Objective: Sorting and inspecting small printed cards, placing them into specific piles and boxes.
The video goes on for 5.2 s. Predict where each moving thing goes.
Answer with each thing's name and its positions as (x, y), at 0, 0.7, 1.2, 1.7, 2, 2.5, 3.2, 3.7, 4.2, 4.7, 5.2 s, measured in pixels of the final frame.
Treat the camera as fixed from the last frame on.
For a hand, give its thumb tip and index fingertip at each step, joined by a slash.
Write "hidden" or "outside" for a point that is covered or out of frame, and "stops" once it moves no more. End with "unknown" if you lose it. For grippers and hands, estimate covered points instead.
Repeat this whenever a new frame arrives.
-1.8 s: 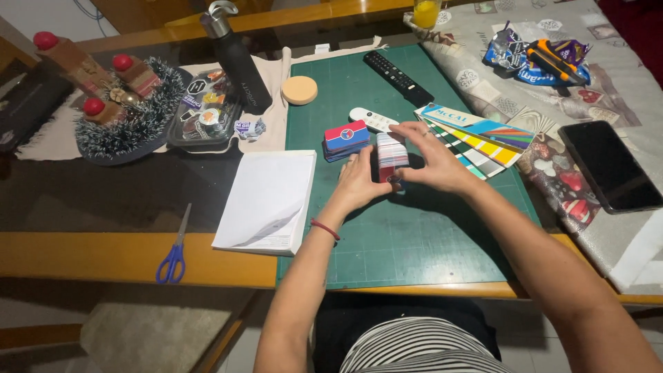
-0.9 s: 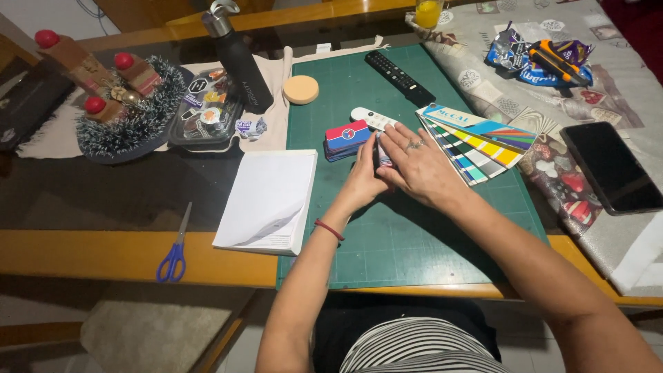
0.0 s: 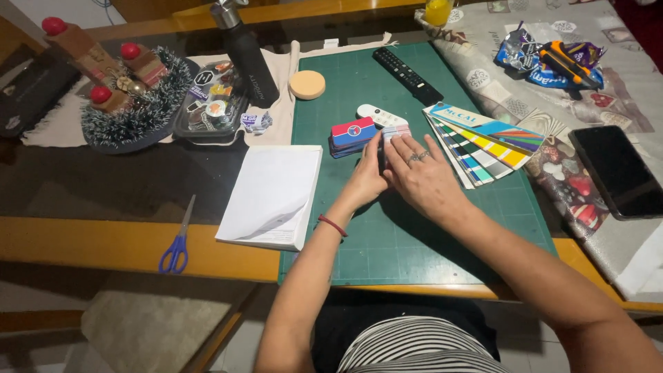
stack of red and blue cards: (393, 143) (390, 151) (397, 152) (399, 147) (399, 148) (394, 146) (402, 144) (402, 143) (397, 149) (404, 144) (406, 145)
left hand: (397, 182)/(383, 131) (400, 184)/(385, 131) (408, 185)/(379, 134) (415, 176)/(386, 130) (410, 181)/(385, 127) (415, 179)/(383, 127) (411, 174)/(383, 124) (409, 176)/(387, 123) stops
right hand: (383, 171)/(385, 145) (382, 178)/(388, 140) (413, 135)/(410, 122) (409, 137)/(411, 119) (403, 141)/(414, 109) (383, 163)/(395, 130) (406, 134)/(413, 114) (395, 146)/(417, 104) (387, 163)/(390, 129) (392, 159)/(409, 112) (394, 164)/(408, 116)

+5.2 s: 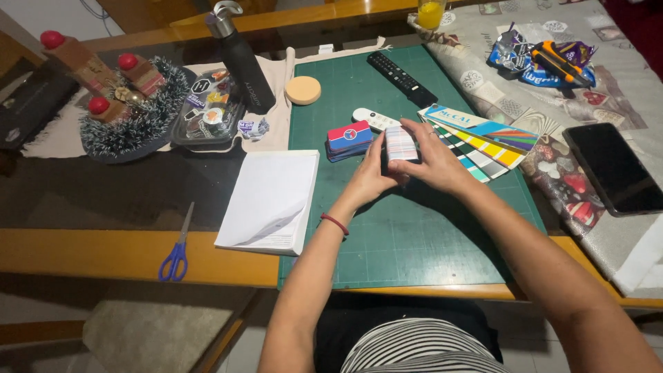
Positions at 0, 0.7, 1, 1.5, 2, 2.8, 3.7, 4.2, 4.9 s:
stack of red and blue cards: (349, 140) (349, 140) (349, 140) (349, 140) (349, 140) (349, 140) (353, 143) (353, 146) (319, 128)
left hand: (404, 184)/(386, 129) (399, 186)/(397, 143) (400, 185)/(398, 144) (401, 160)/(383, 132) (371, 145)/(370, 143) (335, 138)/(322, 125) (321, 134)/(309, 118) (320, 133)/(307, 118) (282, 130)/(276, 116)
right hand: (389, 167)/(401, 120) (413, 183)/(413, 139) (410, 182)/(408, 132) (402, 153)/(415, 141) (403, 137)/(422, 138) (357, 145)/(351, 120) (333, 148)/(332, 144) (338, 162)/(331, 148) (308, 134)/(306, 102)

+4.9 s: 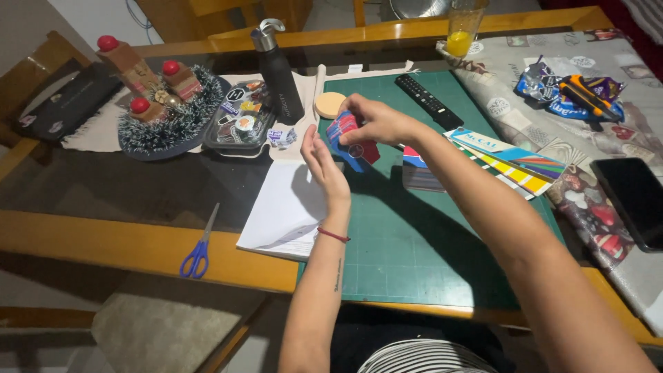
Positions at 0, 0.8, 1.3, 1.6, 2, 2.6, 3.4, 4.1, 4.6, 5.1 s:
stack of red and blue cards: (352, 142) (415, 210) (418, 210) (420, 209) (419, 209) (417, 206) (415, 212) (414, 208) (413, 211) (426, 195)
left hand: (316, 142)/(310, 128) (426, 180)/(424, 151) (428, 186)/(435, 157) (431, 190)/(438, 158) (431, 184)/(436, 154) (423, 187)/(434, 155) (412, 176)/(426, 157) (416, 176)/(428, 161) (416, 175)/(427, 162) (420, 171)/(424, 159)
right hand: (341, 147)/(341, 117) (406, 214)/(416, 180) (393, 228)/(403, 197) (398, 228)/(401, 195) (397, 224)/(402, 190) (408, 226)/(413, 195) (416, 231)/(408, 192) (410, 225)/(407, 190) (407, 228)/(406, 201) (419, 195)/(423, 167)

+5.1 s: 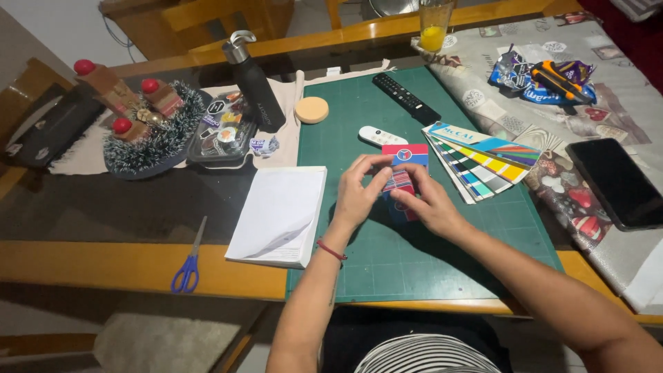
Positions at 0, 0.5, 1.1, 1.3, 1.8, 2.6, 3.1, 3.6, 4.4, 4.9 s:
stack of red and blue cards: (399, 194) (397, 205) (393, 203) (393, 204) (395, 203) (393, 197) (395, 204) (395, 201) (398, 198) (387, 184)
left hand: (390, 171)/(393, 159) (411, 189)/(410, 167) (414, 200)/(415, 185) (416, 209)/(417, 188) (395, 189)/(409, 181) (391, 177)/(399, 166) (408, 194)/(410, 182) (395, 185)/(402, 161) (413, 228)/(417, 162) (412, 207)/(404, 158)
right hand: (393, 194)/(396, 166) (387, 204)/(390, 175) (385, 224)/(385, 201) (386, 225)/(387, 205) (399, 219)/(405, 203) (384, 209)/(385, 181) (388, 220)/(388, 195) (389, 220)/(382, 190) (398, 202)/(388, 196) (390, 191)/(387, 190)

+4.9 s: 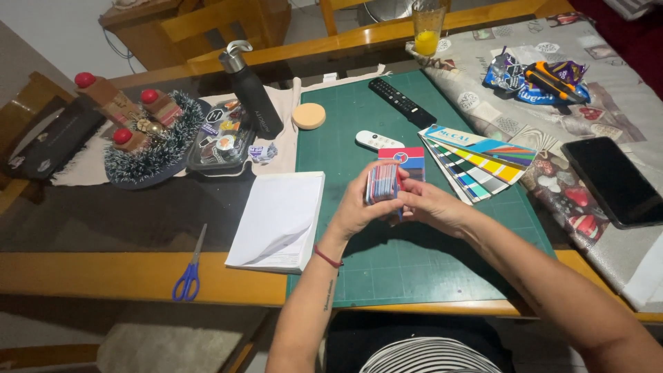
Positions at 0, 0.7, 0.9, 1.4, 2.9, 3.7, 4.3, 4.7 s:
stack of red and blue cards: (383, 188) (403, 199) (402, 199) (393, 192) (387, 209) (391, 207) (389, 209) (388, 200)
left hand: (408, 209)/(399, 161) (422, 218)/(418, 175) (423, 218)/(417, 178) (411, 211)/(402, 169) (391, 227)/(392, 186) (390, 226)/(393, 192) (392, 229)/(393, 191) (402, 226)/(397, 189)
right hand: (386, 194)/(383, 193) (396, 188)/(385, 187) (396, 195)/(388, 182) (401, 183)/(383, 171) (391, 229)/(400, 202) (397, 226)/(406, 204) (398, 226)/(403, 207) (391, 216)/(389, 188)

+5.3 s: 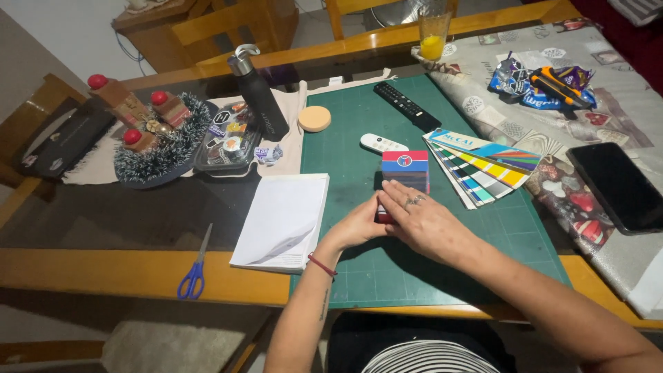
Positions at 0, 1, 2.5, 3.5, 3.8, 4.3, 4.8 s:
left hand: (403, 232)/(399, 192) (398, 231)/(393, 188) (385, 228)/(387, 199) (390, 229)/(386, 198) (388, 233)/(386, 199) (399, 228)/(390, 196) (399, 231)/(386, 189)
right hand: (386, 229)/(380, 194) (394, 222)/(382, 190) (395, 225)/(389, 194) (394, 224)/(391, 192) (400, 232)/(390, 192) (393, 220)/(387, 184) (390, 222)/(382, 191)

